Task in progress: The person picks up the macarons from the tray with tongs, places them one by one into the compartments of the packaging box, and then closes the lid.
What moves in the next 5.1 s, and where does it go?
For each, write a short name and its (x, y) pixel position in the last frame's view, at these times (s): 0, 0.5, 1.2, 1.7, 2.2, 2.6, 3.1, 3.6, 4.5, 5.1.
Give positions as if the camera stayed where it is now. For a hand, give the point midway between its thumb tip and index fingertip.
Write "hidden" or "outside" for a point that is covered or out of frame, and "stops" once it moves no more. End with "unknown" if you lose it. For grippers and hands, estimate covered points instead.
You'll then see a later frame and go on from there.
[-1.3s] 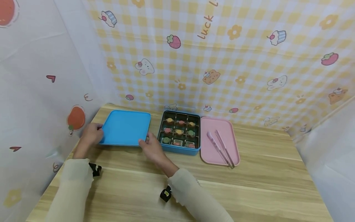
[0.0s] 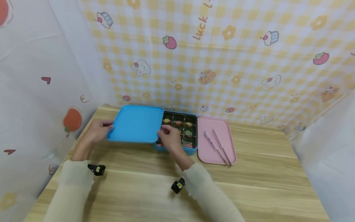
blue square box lid: (137, 124) (149, 124) (162, 120) (166, 118) (169, 113) (171, 113) (175, 122) (176, 118) (179, 120) (179, 125)
left hand: (110, 123) (122, 124) (135, 122) (139, 122) (142, 118) (143, 115) (147, 115) (151, 111) (157, 113) (157, 118)
right hand: (156, 128) (169, 127) (184, 125) (188, 123) (192, 120) (195, 120) (198, 117) (198, 115) (197, 118) (196, 124)

